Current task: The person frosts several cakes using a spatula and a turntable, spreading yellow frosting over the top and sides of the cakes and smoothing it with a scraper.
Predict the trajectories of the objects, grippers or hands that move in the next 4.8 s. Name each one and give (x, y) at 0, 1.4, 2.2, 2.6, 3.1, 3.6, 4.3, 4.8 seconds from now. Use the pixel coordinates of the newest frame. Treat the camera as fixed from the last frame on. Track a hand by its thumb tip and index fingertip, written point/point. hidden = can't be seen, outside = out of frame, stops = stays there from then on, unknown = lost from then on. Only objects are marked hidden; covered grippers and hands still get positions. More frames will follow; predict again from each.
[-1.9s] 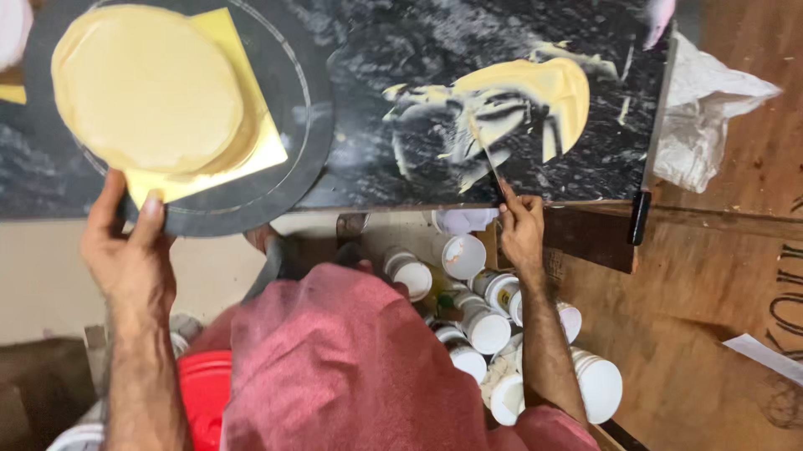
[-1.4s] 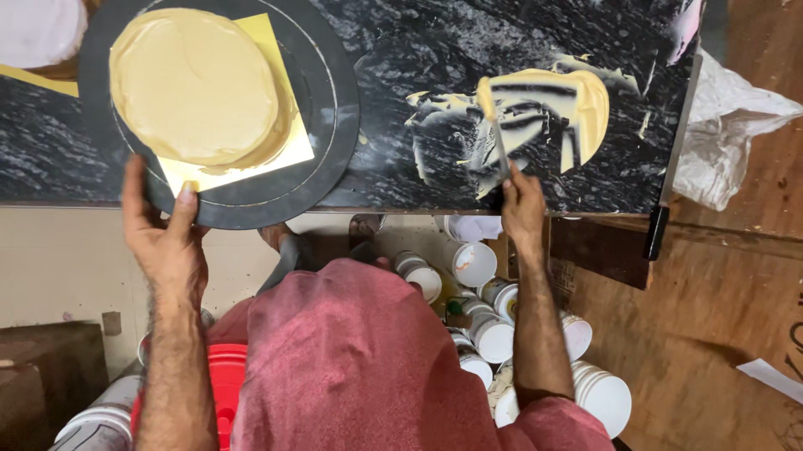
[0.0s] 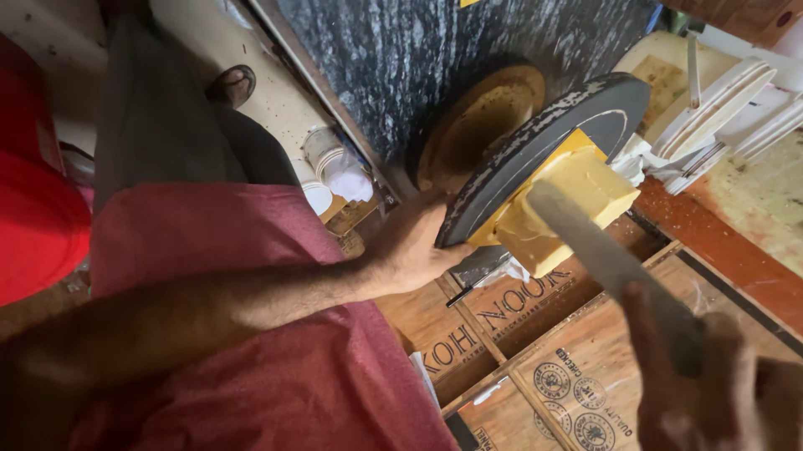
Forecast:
blue-handled metal spatula: (615, 269) (563, 344) (453, 321) (469, 338) (468, 337) (483, 332) (572, 340) (537, 319)
dark round cake turntable: (540, 163) hidden (541, 266) (515, 249) (523, 248) (530, 258) (538, 261) (535, 254)
yellow frosted cake on gold board: (565, 204) hidden (563, 290) (532, 265) (558, 298) (573, 304) (570, 292) (574, 289)
right hand: (690, 332)/(656, 281) (598, 399)/(578, 364) (421, 349)/(448, 339) (460, 356)/(476, 330) (457, 358)/(472, 331) (459, 354)/(475, 338) (522, 364)/(551, 359) (501, 350)/(519, 343)

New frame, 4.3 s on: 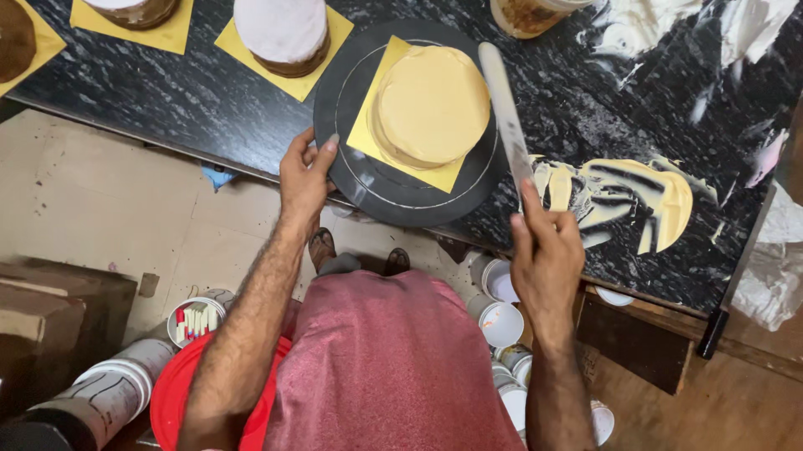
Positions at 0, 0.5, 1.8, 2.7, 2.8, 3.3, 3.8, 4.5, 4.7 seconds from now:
blue-handled metal spatula: (513, 144) (454, 158) (444, 175) (463, 172) (480, 191) (462, 174) (460, 176) (456, 173) (456, 168)
yellow frosted cake on gold board: (429, 108) (422, 102) (428, 115) (438, 106) (432, 106) (429, 105) (436, 106) (442, 110) (446, 108)
left hand: (333, 146)/(322, 130) (336, 155)/(321, 142) (331, 159)/(326, 150) (343, 143)/(333, 149) (342, 151)/(337, 162) (387, 215)/(381, 211) (352, 200)/(331, 169) (426, 275)/(428, 234) (416, 283)/(424, 238)
right hand: (519, 223)/(529, 186) (480, 224)/(480, 200) (470, 252)/(474, 222) (485, 251)/(485, 213) (490, 247)/(489, 211) (479, 252)/(479, 214) (472, 257)/(474, 218) (468, 254)/(469, 215) (468, 253)/(471, 212)

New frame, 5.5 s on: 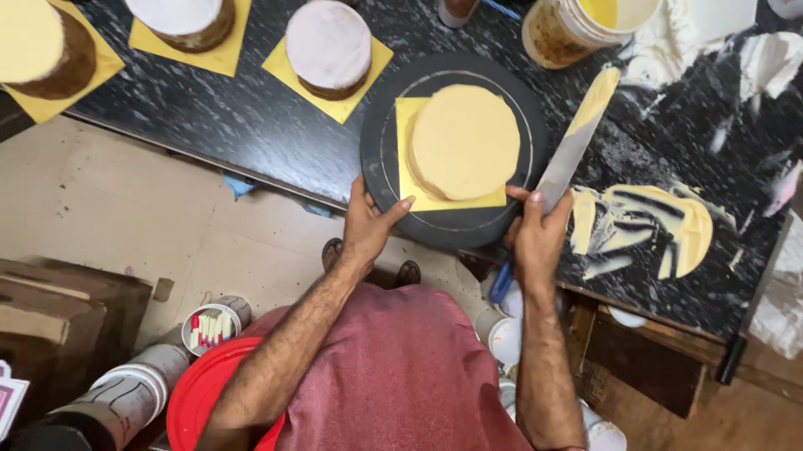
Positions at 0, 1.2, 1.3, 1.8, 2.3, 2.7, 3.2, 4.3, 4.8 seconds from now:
blue-handled metal spatula: (560, 173) (720, 228) (723, 215) (560, 254) (551, 196) (639, 276) (573, 236) (647, 279) (596, 253)
dark round cake turntable: (454, 150) (512, 144) (512, 144) (512, 144) (512, 144) (512, 144) (512, 144) (531, 141) (533, 141)
yellow frosted cake on gold board: (462, 144) outside outside hidden hidden hidden hidden hidden hidden
yellow-topped brown cake on gold board: (40, 45) (40, 45) (40, 45) (40, 45) (76, 40) (166, 128) (477, 108) (519, 136) (520, 134)
left hand: (406, 198)/(381, 168) (586, 7)/(590, 8) (575, 16)/(576, 19) (297, 154)/(311, 158) (94, 123)/(97, 121) (148, 161)/(163, 163) (407, 163)/(406, 143) (451, 192)/(437, 161) (469, 217)/(441, 149)
right hand: (540, 192)/(556, 184) (683, 241)/(678, 245) (683, 232)/(679, 233) (623, 186)/(605, 189) (593, 167)/(570, 178) (625, 279)/(633, 272) (585, 277)/(607, 262) (629, 305)/(639, 287) (579, 282)/(592, 265)

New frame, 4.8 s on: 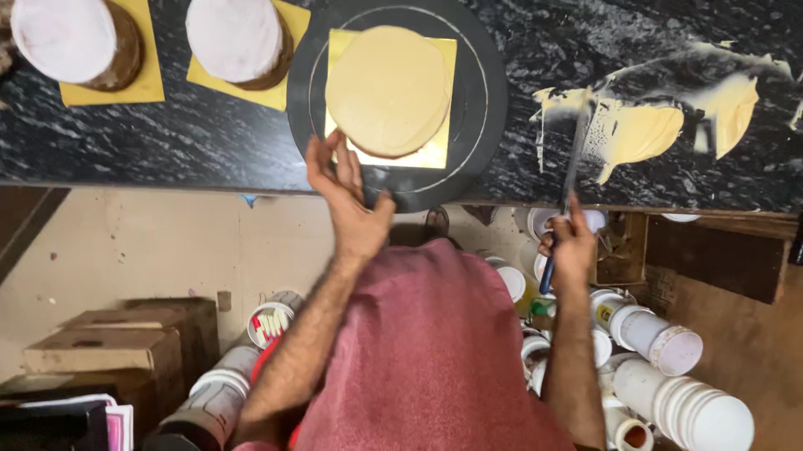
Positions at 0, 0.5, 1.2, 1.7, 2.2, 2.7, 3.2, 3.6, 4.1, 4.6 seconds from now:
blue-handled metal spatula: (570, 182) (591, 148) (515, 127) (678, 190) (682, 192) (560, 41) (533, 53) (520, 50) (540, 47) outside
dark round cake turntable: (395, 98) (405, 104) (399, 115) (407, 92) (442, 101) (462, 76) (473, 66) (466, 54) (469, 70) (530, 77)
yellow-topped brown cake on gold board: (389, 91) (390, 89) (383, 99) (364, 81) (471, 79) (495, 77) (501, 70) (496, 60) (499, 66) (570, 66)
left hand: (382, 194)/(313, 136) (399, 166)/(292, 98) (394, 172)/(288, 102) (369, 190)/(355, 178) (345, 171)/(334, 166) (455, 154)/(429, 140) (455, 128)/(428, 116) (442, 97)/(411, 85) (432, 75)/(400, 65) (450, 66)/(433, 61)
right hand: (557, 219)/(568, 196) (525, 203)/(554, 187) (479, 170)/(508, 147) (677, 248)/(686, 222) (695, 232)/(681, 206) outside (598, 7)/(534, 33) outside/(522, 25) outside/(549, 18) outside

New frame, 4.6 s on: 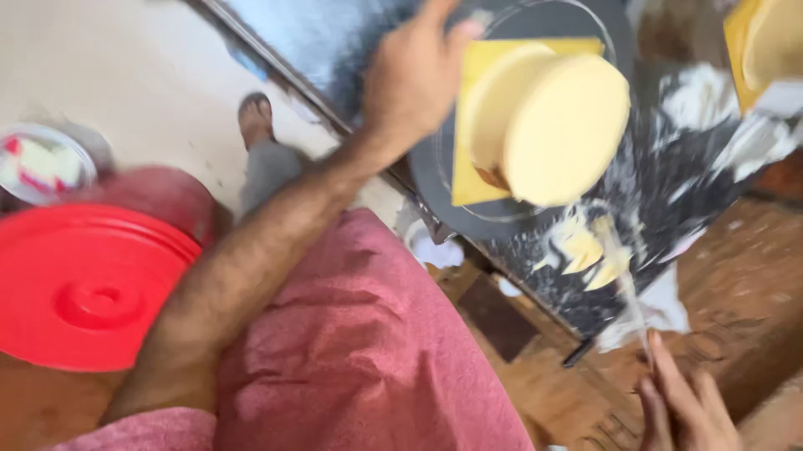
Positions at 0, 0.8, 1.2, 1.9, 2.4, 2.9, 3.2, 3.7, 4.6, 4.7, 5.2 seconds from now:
blue-handled metal spatula: (632, 301) (561, 233) (545, 248) (639, 120) (627, 147) (607, 193) (598, 316) (605, 322) (561, 277) (540, 286) outside
dark round cake turntable: (521, 110) (405, 17) (447, 27) (527, 95) (521, 91) (537, 115) (537, 133) (459, 127) (436, 80) (461, 92) (576, 126)
yellow-topped brown cake on gold board: (550, 128) (433, 31) (478, 44) (555, 109) (547, 104) (568, 125) (571, 142) (498, 134) (481, 106) (510, 115) (637, 138)
left hand: (465, 28)/(450, 0) outside (399, 110)/(355, 57) (447, 144)/(420, 127) (447, 122)/(423, 101) (473, 88)/(449, 46) (493, 68)/(467, 34) (410, 96)/(382, 65) (338, 84)/(336, 51) (376, 125)/(358, 94) (527, 188)/(491, 129)
right hand: (634, 366)/(635, 335) (546, 271)/(565, 252) (540, 280)/(549, 262) outside/(753, 135) (785, 171)/(690, 121) (707, 268)/(657, 210) (681, 391)/(636, 343) (578, 337)/(595, 327) (553, 310)/(563, 291) (543, 306)/(547, 288) outside

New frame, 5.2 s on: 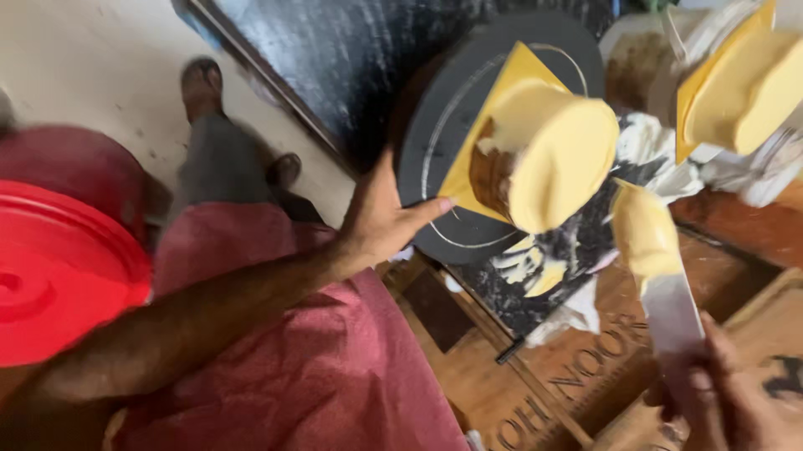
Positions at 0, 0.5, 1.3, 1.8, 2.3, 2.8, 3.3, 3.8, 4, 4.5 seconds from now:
blue-handled metal spatula: (668, 301) (630, 132) (579, 208) (567, 242) (657, 382) (529, 367) (540, 340) (536, 321) (515, 284) (559, 332)
dark round cake turntable: (499, 138) (527, 128) (511, 146) (516, 175) (528, 210) (517, 241) (541, 238) (546, 233) (519, 215) (509, 225)
yellow-topped brown cake on gold board: (547, 158) (565, 144) (545, 164) (549, 197) (562, 234) (594, 278) (612, 286) (612, 286) (596, 282) (576, 277)
left hand: (449, 196)/(419, 135) (470, 171)/(438, 123) (476, 133)/(448, 69) (493, 146)/(482, 69) (484, 243)/(549, 161) (483, 315)/(503, 295) (496, 328)/(538, 308) (492, 343)/(501, 306) (480, 309)/(481, 285) (452, 302)/(456, 276)
right hand: (690, 361)/(686, 312) (726, 187)/(672, 146) (677, 247)/(605, 212) (640, 306)/(588, 264) (628, 413)/(621, 382) (513, 380)/(528, 361) (519, 372)/(536, 361) (520, 335)/(532, 325) (493, 311)/(512, 303) (504, 331)/(519, 320)

